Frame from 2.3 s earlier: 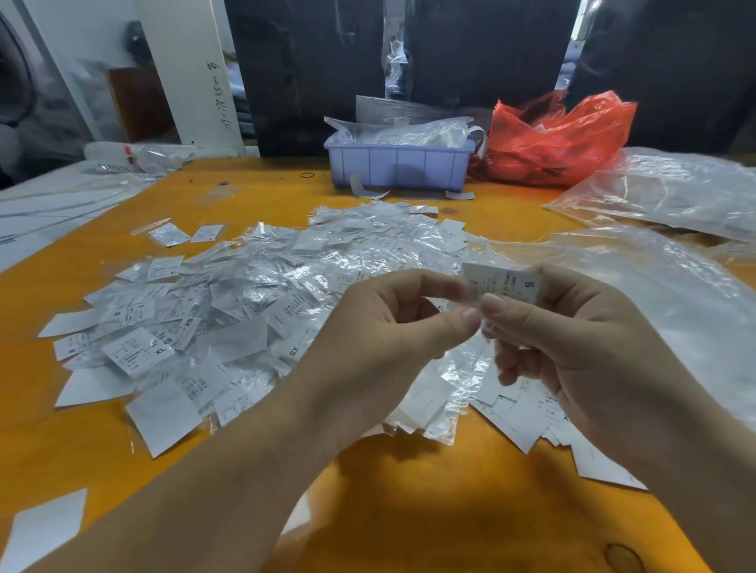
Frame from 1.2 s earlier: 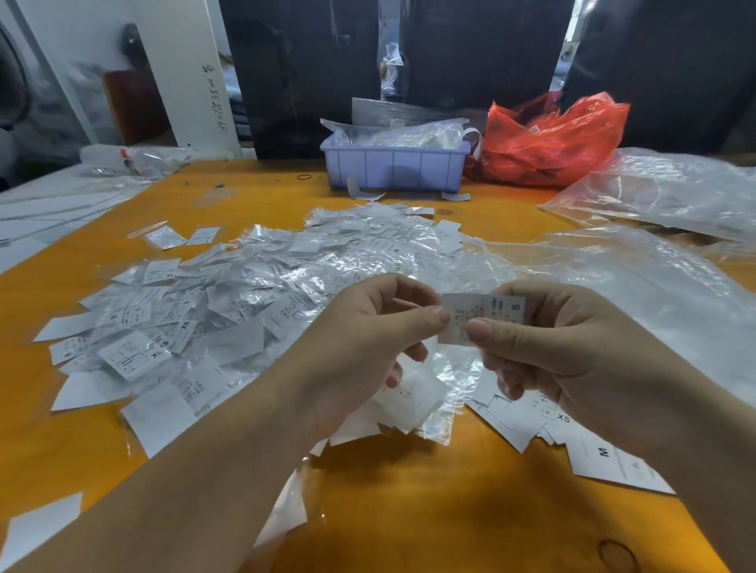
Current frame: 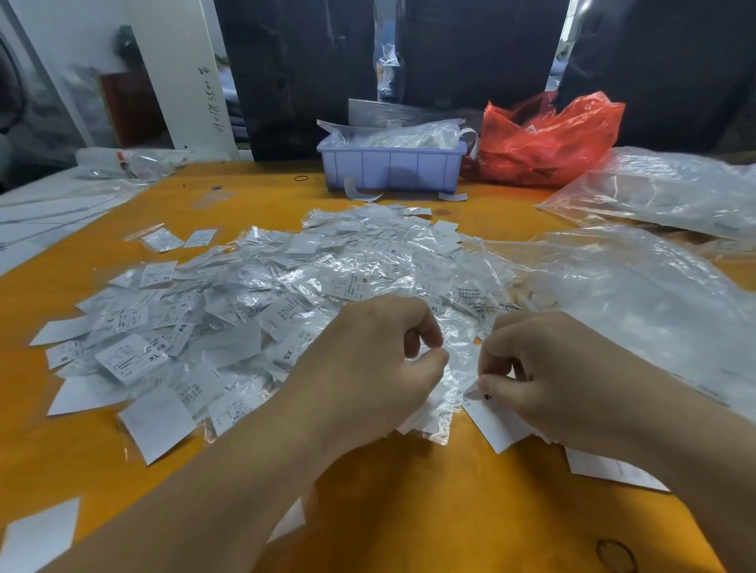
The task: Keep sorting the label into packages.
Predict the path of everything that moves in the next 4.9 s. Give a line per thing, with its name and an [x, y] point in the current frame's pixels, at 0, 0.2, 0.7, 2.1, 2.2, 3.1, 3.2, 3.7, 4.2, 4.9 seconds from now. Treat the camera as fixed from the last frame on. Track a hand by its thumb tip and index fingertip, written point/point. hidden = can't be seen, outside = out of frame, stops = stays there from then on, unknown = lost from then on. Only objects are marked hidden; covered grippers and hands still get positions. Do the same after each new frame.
white XL label: [482, 390] [488, 363] [470, 345] [461, 355] [459, 352] hidden hidden hidden [442, 354] [425, 312]
small clear plastic bag: hidden hidden [530, 300] [477, 292] [477, 295] [465, 308] [461, 314] [477, 316] [483, 323] [468, 291]
left hand: [453, 347]/[445, 351] [467, 343]/[455, 333] [463, 340]/[469, 347] [456, 336]/[459, 357] [452, 333]/[455, 354] [433, 292]/[462, 319] [441, 301]/[447, 325] [446, 303]/[444, 320] [469, 325]/[465, 332] [421, 277]/[437, 304]
right hand: [473, 368]/[488, 392] [488, 326]/[490, 347] [536, 285]/[536, 302] [508, 297]/[504, 290] [509, 302]/[505, 286] [495, 310]/[493, 298] [490, 313]/[485, 293] [548, 298]/[569, 300] [505, 307]/[508, 313] [504, 320]/[482, 323]

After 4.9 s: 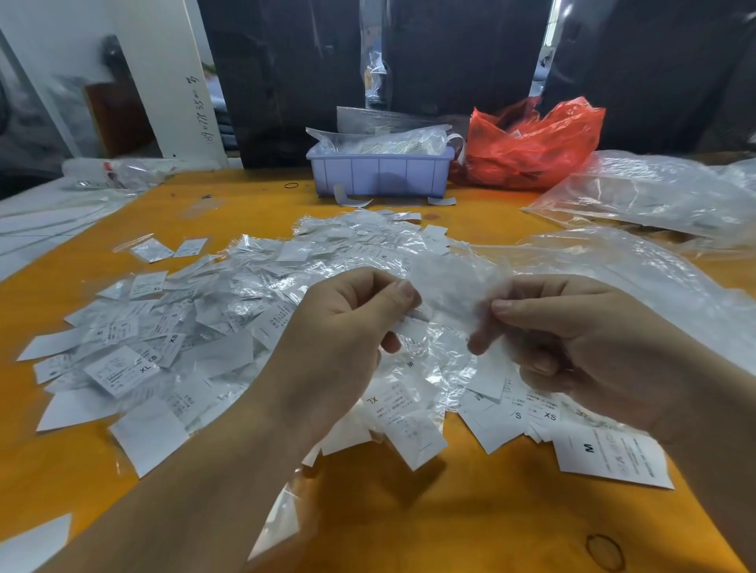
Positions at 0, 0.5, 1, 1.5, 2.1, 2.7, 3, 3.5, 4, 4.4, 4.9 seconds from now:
white XL label: [413, 317] [419, 330] [426, 345] [432, 360] [464, 350] [490, 381] [488, 380] [467, 355] [447, 345] [439, 331] [459, 317]
small clear plastic bag: [455, 295] [459, 307] [453, 332] [462, 313] [493, 279] [493, 290] [494, 288] [487, 281] [475, 298] [470, 304] [471, 304]
left hand: [409, 283]/[425, 309] [416, 295]/[416, 319] [438, 338]/[438, 362] [449, 331]/[454, 353] [469, 346]/[463, 281] [490, 383]/[467, 354] [489, 372]/[472, 363] [458, 341]/[453, 354] [435, 334]/[437, 344] [434, 321]/[430, 327] [436, 314]/[436, 316]
right hand: [491, 323]/[470, 327] [529, 322]/[535, 336] [475, 336]/[466, 367] [466, 359]/[458, 365] [500, 283]/[492, 298] [487, 296]/[494, 308] [491, 292]/[510, 308] [485, 305]/[488, 315] [473, 326]/[462, 332] [469, 329]/[457, 334] [482, 315]/[467, 322]

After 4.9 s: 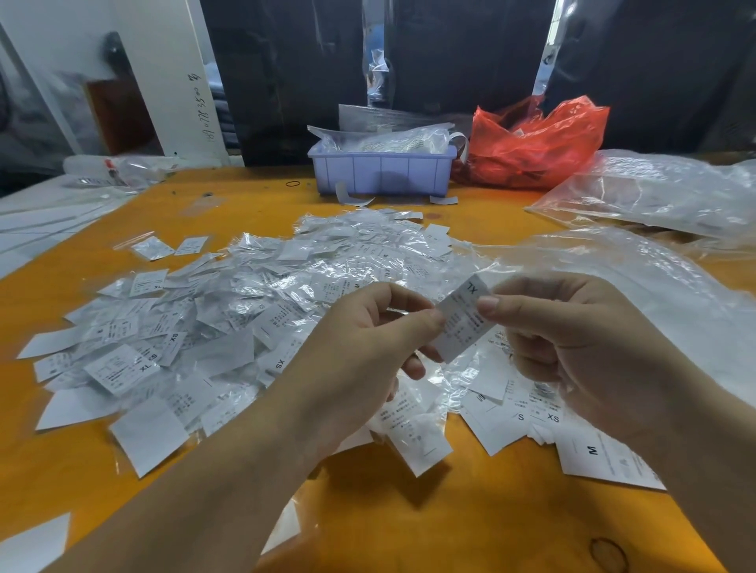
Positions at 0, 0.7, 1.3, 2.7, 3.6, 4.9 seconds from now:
white XL label: [462, 318] [483, 299] [433, 282] hidden hidden hidden
small clear plastic bag: [475, 305] [483, 299] [439, 279] hidden hidden hidden
long white S label: hidden hidden hidden [453, 324] [449, 358] [425, 322]
left hand: [439, 314]/[439, 317] [431, 320]/[446, 304] [389, 291]/[401, 287] [438, 298]/[456, 336] [498, 367]/[481, 355] [448, 303]/[454, 301]
right hand: [487, 316]/[470, 323] [465, 337]/[439, 327] [450, 355]/[449, 362] [489, 307]/[484, 319] [470, 336]/[434, 279] [459, 313]/[422, 386]

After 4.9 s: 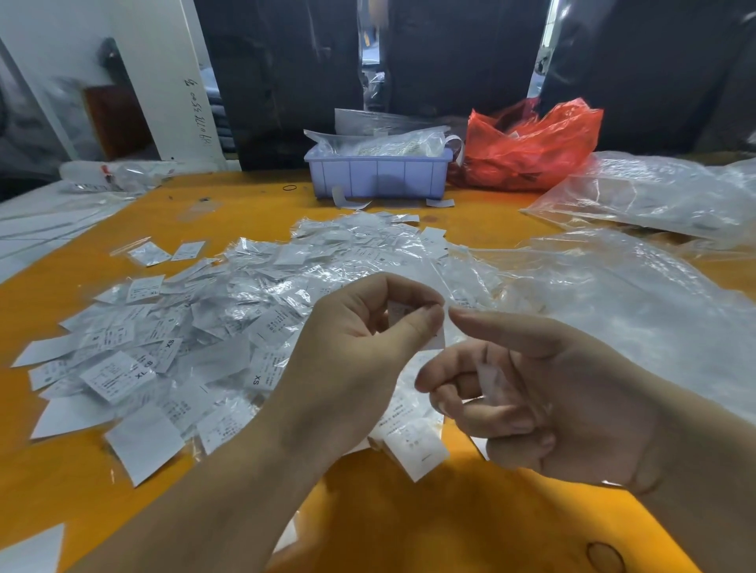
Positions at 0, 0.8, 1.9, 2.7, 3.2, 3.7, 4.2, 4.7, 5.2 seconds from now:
long white S label: [419, 327] [409, 325] [452, 349] [458, 375] [459, 379] [462, 388] [466, 394] [450, 377] [458, 387]
small clear plastic bag: [478, 354] [463, 297] [501, 271] [474, 291] [490, 279] [480, 300] stops
left hand: [442, 308]/[449, 306] [459, 316]/[460, 327] [450, 330]/[466, 339] [465, 346]/[478, 370] [467, 352]/[472, 385] [473, 361]/[480, 389] [475, 364]/[480, 395] [457, 354]/[466, 376] [468, 363]/[469, 390]
right hand: [453, 318]/[417, 391] [466, 342]/[453, 342] [493, 298]/[512, 311] [480, 313]/[507, 318] [489, 301]/[499, 311] [476, 320]/[475, 293] [467, 323]/[493, 333] [476, 312]/[477, 310] [477, 318]/[525, 331]

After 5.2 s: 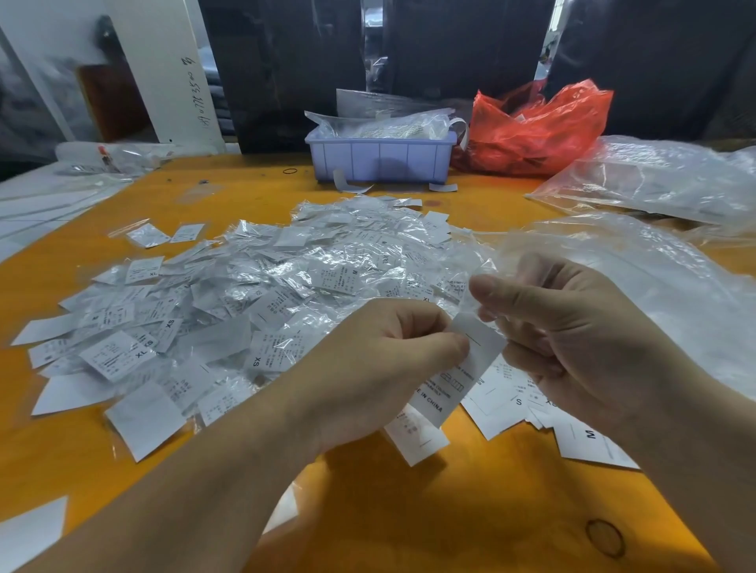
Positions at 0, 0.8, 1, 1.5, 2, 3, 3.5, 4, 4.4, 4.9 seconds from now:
long white S label: [461, 366] [426, 355] [430, 367] [429, 335] [444, 335] [454, 361] [436, 342] [449, 364] [439, 348] [437, 328]
small clear plastic bag: [484, 272] [467, 326] [473, 316] [475, 279] [505, 252] [484, 269] [478, 268] [481, 269] [479, 277] [479, 286]
left hand: [471, 342]/[471, 370] [440, 295]/[466, 327] [465, 317]/[460, 340] [467, 306]/[464, 293] [457, 309]/[462, 317] [464, 312]/[471, 347] [443, 301]/[454, 335] [466, 327]/[469, 351] [464, 309]/[461, 340] [454, 302]/[450, 317]
right hand: [482, 295]/[530, 310] [490, 388]/[519, 387] [496, 351]/[531, 346] [483, 305]/[462, 303] [502, 281]/[513, 293] [462, 292]/[485, 322] [475, 308]/[482, 327] [473, 310]/[483, 324] [472, 313]/[500, 332] [463, 330]/[462, 334]

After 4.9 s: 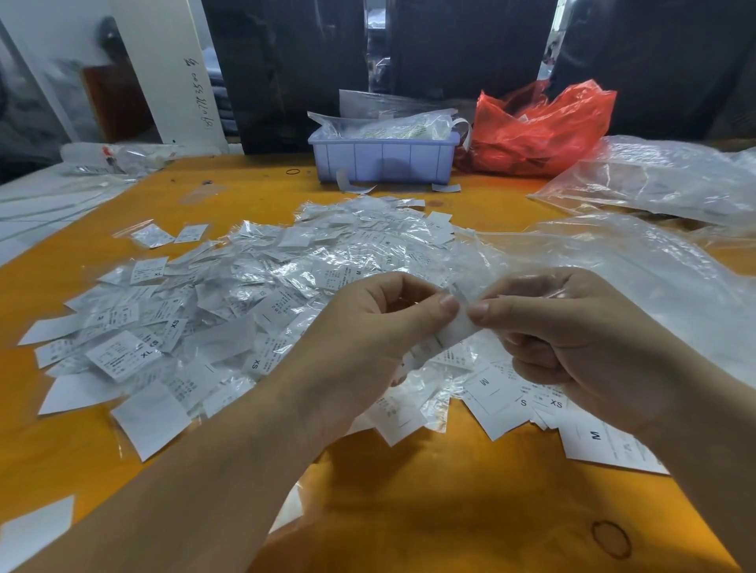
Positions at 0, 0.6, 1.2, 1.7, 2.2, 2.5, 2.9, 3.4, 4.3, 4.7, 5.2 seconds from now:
long white S label: [442, 328] [447, 300] [465, 299] [493, 290] [498, 297] [476, 291] [468, 320] [399, 339] hidden hidden hidden
small clear plastic bag: [484, 287] [491, 284] [490, 288] [498, 289] [498, 297] [476, 291] [468, 320] [399, 339] hidden hidden hidden
white size label: [493, 390] [493, 390] [493, 390] [493, 390] [493, 390] [493, 390] [493, 390] [493, 390] [496, 393] [509, 419] [463, 337]
small clear plastic bag: hidden hidden hidden hidden hidden hidden hidden hidden hidden [531, 296] [536, 268]
left hand: [459, 303]/[455, 318] [435, 305]/[447, 312] [443, 303]/[455, 314] [443, 297]/[450, 315] [461, 304]/[462, 316] [439, 295]/[435, 313] [445, 302]/[437, 327] [395, 294]/[381, 261] [512, 418]/[503, 367] [512, 402]/[501, 388] [468, 331]/[469, 331]
right hand: [468, 331]/[467, 335] [475, 309]/[484, 319] [457, 318]/[447, 304] [468, 321]/[454, 318] [461, 339]/[447, 325] [468, 309]/[469, 319] [468, 338]/[435, 332] [534, 303]/[527, 317] [562, 336]/[553, 346] [535, 281]/[528, 297] [555, 256]/[572, 256]

